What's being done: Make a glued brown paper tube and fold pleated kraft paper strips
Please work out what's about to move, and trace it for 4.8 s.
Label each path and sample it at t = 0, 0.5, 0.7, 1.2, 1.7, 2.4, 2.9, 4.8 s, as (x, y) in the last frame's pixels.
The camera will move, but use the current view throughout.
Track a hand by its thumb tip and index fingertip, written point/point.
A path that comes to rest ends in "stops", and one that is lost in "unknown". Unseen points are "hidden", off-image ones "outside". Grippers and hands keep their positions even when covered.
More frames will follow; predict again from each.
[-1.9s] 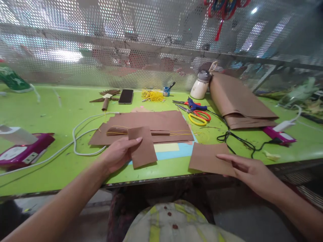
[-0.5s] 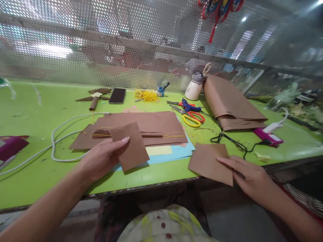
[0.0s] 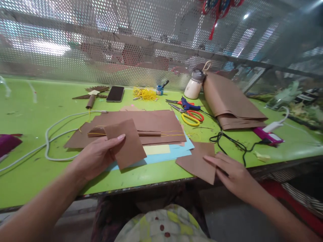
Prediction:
brown kraft paper offcut: (199, 162) (185, 162) stops
small brown kraft paper rectangle: (126, 144) (127, 145) (141, 140) (150, 125) (150, 125) (155, 124) (150, 140) (143, 122)
left hand: (128, 137)/(132, 132) (129, 138)/(135, 136) (140, 133)/(145, 134) (148, 119)/(154, 121) (146, 123)/(148, 131) (131, 110)/(131, 126) (148, 128)/(144, 133) (140, 117)/(146, 119)
right hand: (218, 166)/(206, 158) (203, 164)/(189, 153) (205, 153)/(192, 145) (150, 124)/(157, 135) (160, 116)/(160, 126) (161, 118)/(164, 126) (160, 121)/(159, 119) (184, 98)/(185, 97)

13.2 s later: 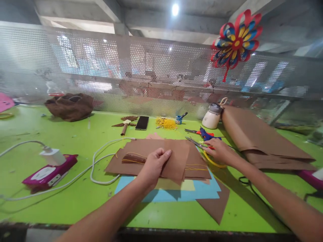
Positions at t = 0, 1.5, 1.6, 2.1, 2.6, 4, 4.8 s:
small brown kraft paper rectangle: (174, 162) (190, 163) (190, 166) (198, 146) (195, 158) (187, 172) (181, 196)
small brown kraft paper rectangle: hidden hidden hidden (181, 187) (183, 193) (165, 182) (165, 182)
left hand: (173, 151)/(166, 159) (175, 151)/(177, 148) (180, 161)/(181, 156) (168, 174)/(169, 166) (167, 191)/(166, 186) (179, 153)/(176, 150) (172, 206)/(178, 202)
right hand: (203, 149)/(201, 148) (193, 160)/(185, 156) (191, 165)/(183, 163) (197, 145)/(192, 145) (195, 155)/(194, 138) (185, 168)/(179, 166) (195, 194)/(196, 203)

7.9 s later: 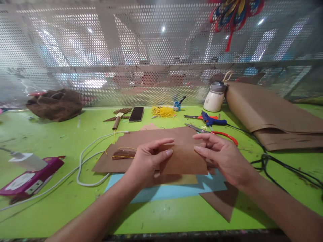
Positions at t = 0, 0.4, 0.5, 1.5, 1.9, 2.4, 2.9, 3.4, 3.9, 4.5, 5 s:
small brown kraft paper rectangle: (185, 158) (184, 157) (184, 157) (186, 159) (186, 160) (187, 160) (188, 168) (187, 173) (193, 166) stops
left hand: (176, 152)/(173, 141) (173, 151)/(175, 145) (173, 151)/(175, 145) (175, 155)/(177, 147) (175, 154)/(177, 150) (175, 153)/(178, 152) (175, 155)/(177, 157) (186, 164)/(187, 160) (183, 164)/(186, 162) (182, 165)/(184, 165) (183, 164)/(188, 161)
right hand: (196, 148)/(193, 140) (195, 150)/(190, 145) (195, 150)/(190, 145) (198, 152)/(193, 147) (199, 152)/(193, 148) (200, 151)/(194, 149) (201, 151)/(196, 153) (197, 155)/(191, 157) (197, 159)/(190, 157) (199, 157)/(194, 159) (199, 155)/(195, 154)

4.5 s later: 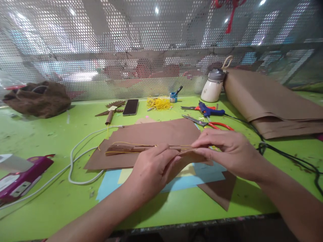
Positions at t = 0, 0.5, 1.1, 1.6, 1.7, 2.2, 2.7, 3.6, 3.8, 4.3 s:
small brown kraft paper rectangle: (189, 158) (189, 159) (197, 170) (182, 191) (184, 190) (185, 200) stops
left hand: (179, 159)/(181, 159) (180, 158)/(185, 154) (184, 159)/(185, 164) (185, 163)/(182, 165) (180, 160)/(179, 163) (169, 184)/(173, 184) (173, 184)/(174, 184) (169, 184)/(169, 189) (169, 184)/(169, 187) (173, 183)/(174, 188)
right hand: (197, 150)/(192, 153) (197, 148)/(193, 148) (195, 156)/(188, 154) (186, 171)/(192, 174) (185, 169)/(187, 172) (183, 178)/(185, 185) (181, 181)/(184, 184) (189, 183)/(187, 185) (189, 181)/(187, 183) (184, 182)/(187, 183)

